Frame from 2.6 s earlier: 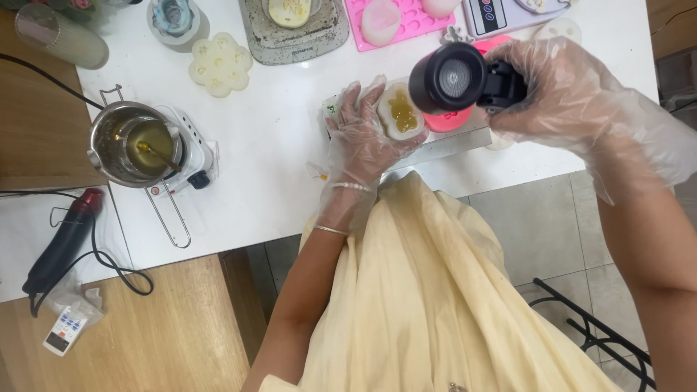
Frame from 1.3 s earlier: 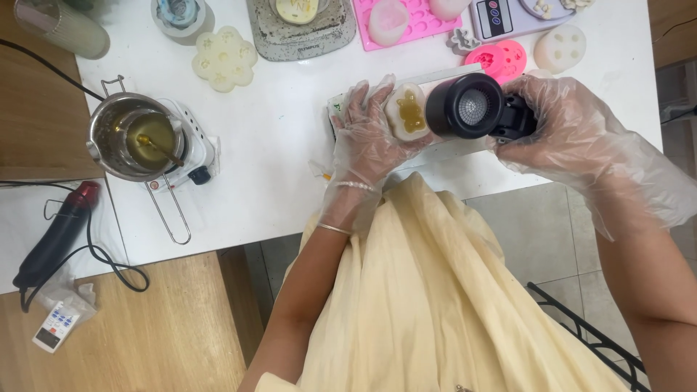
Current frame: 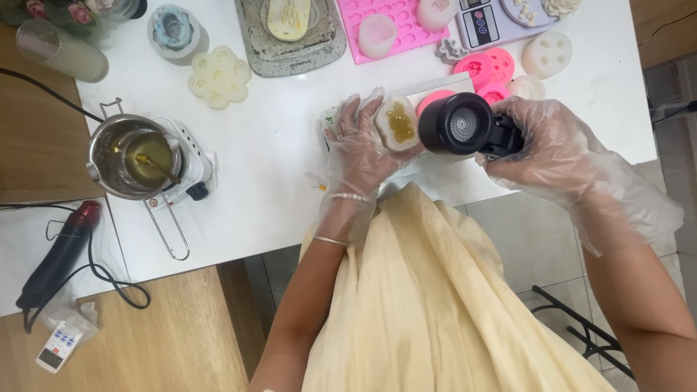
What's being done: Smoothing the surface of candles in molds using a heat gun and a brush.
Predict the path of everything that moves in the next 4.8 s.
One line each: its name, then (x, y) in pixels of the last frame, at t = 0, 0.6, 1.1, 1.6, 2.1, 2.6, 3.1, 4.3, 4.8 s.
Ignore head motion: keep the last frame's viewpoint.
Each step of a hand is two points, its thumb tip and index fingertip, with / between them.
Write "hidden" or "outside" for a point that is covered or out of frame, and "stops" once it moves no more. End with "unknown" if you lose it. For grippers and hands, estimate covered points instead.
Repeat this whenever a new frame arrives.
black handheld blower: (466, 124) (469, 126) (471, 123) (466, 105) (459, 89) (456, 88) (453, 93) (449, 106) (452, 99)
right hand: (484, 163)/(483, 131) (483, 165)/(485, 133) (484, 163)/(486, 133) (488, 148)/(487, 112) (492, 135)/(487, 101) (491, 134)/(485, 98) (489, 138)/(484, 101) (482, 147)/(473, 109) (486, 145)/(480, 111)

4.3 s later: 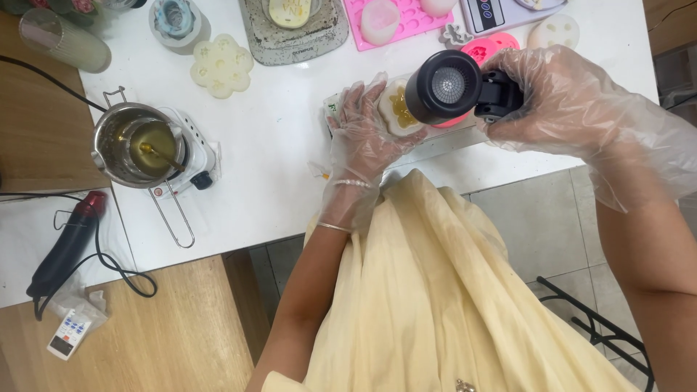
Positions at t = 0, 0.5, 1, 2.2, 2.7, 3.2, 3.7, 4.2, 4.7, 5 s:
black handheld blower: (454, 86) (457, 79) (463, 58) (460, 61) (451, 66) (453, 60) (450, 58) (451, 63) (418, 124) (388, 133)
left hand: (427, 139)/(380, 81) (426, 138)/(380, 82) (426, 139)/(379, 82) (425, 138)/(385, 84) (424, 136)/(384, 85) (422, 132)/(384, 83) (417, 140)/(365, 89) (397, 160)/(338, 111) (414, 187)/(410, 156) (398, 167)/(383, 150)
right hand: (488, 128)/(479, 89) (492, 126)/(486, 91) (494, 109)/(488, 61) (493, 111)/(481, 62) (488, 114)/(476, 64) (491, 109)/(481, 59) (490, 108)/(488, 63) (485, 120)/(485, 81) (408, 186)/(449, 133) (378, 227)/(390, 153)

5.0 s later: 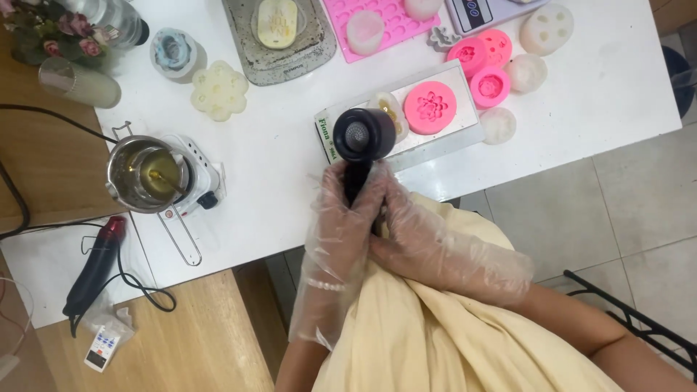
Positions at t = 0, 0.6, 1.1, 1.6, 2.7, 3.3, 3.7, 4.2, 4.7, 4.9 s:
black handheld blower: (363, 143) (346, 116) (343, 112) (345, 115) (346, 129) stops
small yellow-handled brush: (332, 191) (332, 191) (343, 198) (499, 133) (383, 58) (387, 63) (385, 63) (388, 62) stops
left hand: (375, 175)/(363, 158) (356, 147)/(335, 123) (356, 142)/(338, 123) (358, 145)/(340, 127) (360, 157)/(339, 139) stops
right hand: (364, 233)/(364, 162) (373, 214)/(372, 203) (360, 212)/(362, 206) (504, 156)/(488, 155) (389, 51)/(382, 53) (393, 58)/(384, 62) (391, 59)/(385, 63) (393, 59)/(390, 60) (391, 60)/(397, 50) (394, 61)/(401, 51)

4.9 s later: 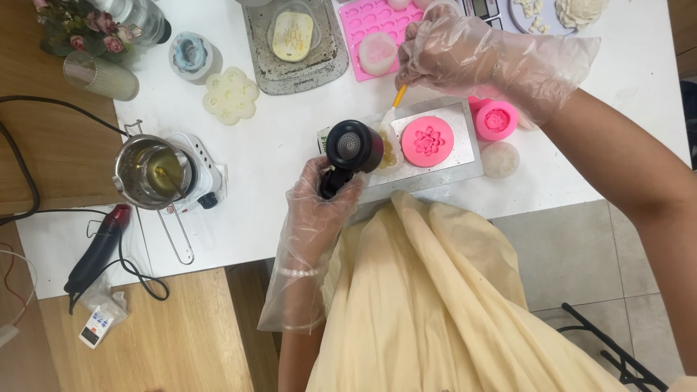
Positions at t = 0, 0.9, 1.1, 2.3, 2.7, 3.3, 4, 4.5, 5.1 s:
small yellow-handled brush: (400, 96) (406, 99) (407, 100) (420, 137) (427, 142) (426, 147) (423, 146) (418, 141) (417, 136)
right hand: (406, 87)/(415, 77) (414, 92)/(416, 83) (416, 94)/(416, 86) (436, 133)/(468, 130) (442, 142)/(458, 142) (439, 149)/(456, 146) (441, 147)/(462, 143) (439, 141)/(443, 131) (438, 135)/(455, 130)

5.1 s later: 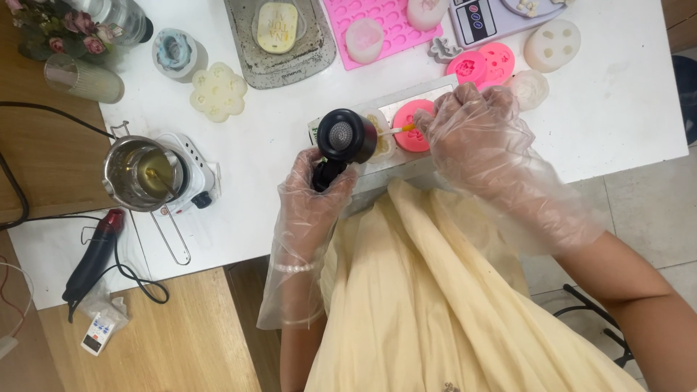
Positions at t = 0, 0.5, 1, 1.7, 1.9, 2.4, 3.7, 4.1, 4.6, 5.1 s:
black handheld blower: (343, 143) (344, 144) (343, 143) (340, 144) (339, 142) (341, 142) (377, 98) (375, 110) (382, 105) (415, 86)
small yellow-handled brush: (409, 127) (410, 124) (414, 114) (414, 106) (412, 105) (420, 119) (385, 205) (353, 191) (364, 196) (383, 195)
left hand: (353, 169)/(337, 153) (355, 171)/(337, 153) (353, 170)/(336, 154) (350, 169)/(335, 153) (351, 169)/(336, 153) (351, 170)/(335, 153) (387, 126)/(373, 114) (392, 132)/(372, 124) (396, 125)/(374, 125) (412, 111)/(382, 88)
right hand: (430, 125)/(447, 119) (422, 114)/(457, 118) (434, 110)/(434, 101) (434, 108)/(426, 94) (432, 107)/(423, 94) (441, 118)/(431, 110) (409, 216)/(394, 197) (369, 201)/(348, 184) (382, 206)/(360, 188) (486, 187)/(480, 172)

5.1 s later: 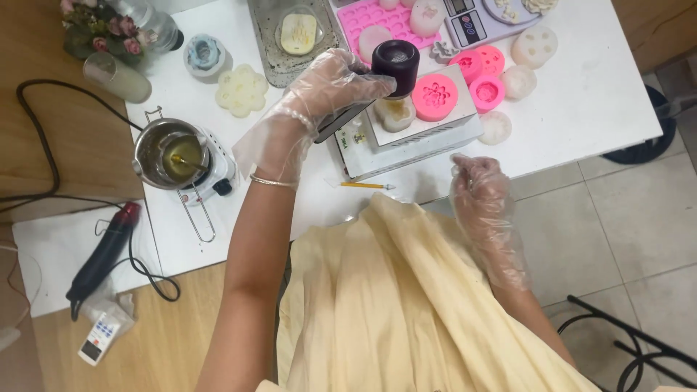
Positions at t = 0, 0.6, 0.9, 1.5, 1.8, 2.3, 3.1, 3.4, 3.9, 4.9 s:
black handheld blower: (390, 71) (403, 68) (399, 70) (388, 61) (375, 79) (367, 92) (364, 91) (360, 89) (348, 90) (347, 95)
small yellow-handled brush: (363, 185) (363, 185) (363, 185) (363, 185) (363, 185) (363, 185) (387, 184) (397, 183) (416, 76) (412, 87)
left hand: (387, 90)/(362, 76) (395, 89)/(381, 70) (392, 90)/(382, 79) (385, 86)/(379, 77) (370, 106)/(370, 91) (364, 113)/(362, 101) (363, 115)/(361, 103) (359, 114)/(355, 104) (351, 118)/(346, 109) (350, 120)/(343, 112)
right hand: (461, 172)/(455, 157) (441, 190)/(440, 179) (452, 170)/(448, 157) (446, 156)/(439, 145) (449, 148)/(441, 135) (416, 164)/(409, 151) (349, 214)/(345, 203) (396, 197)/(397, 189) (433, 90)/(424, 79) (425, 96)/(423, 85)

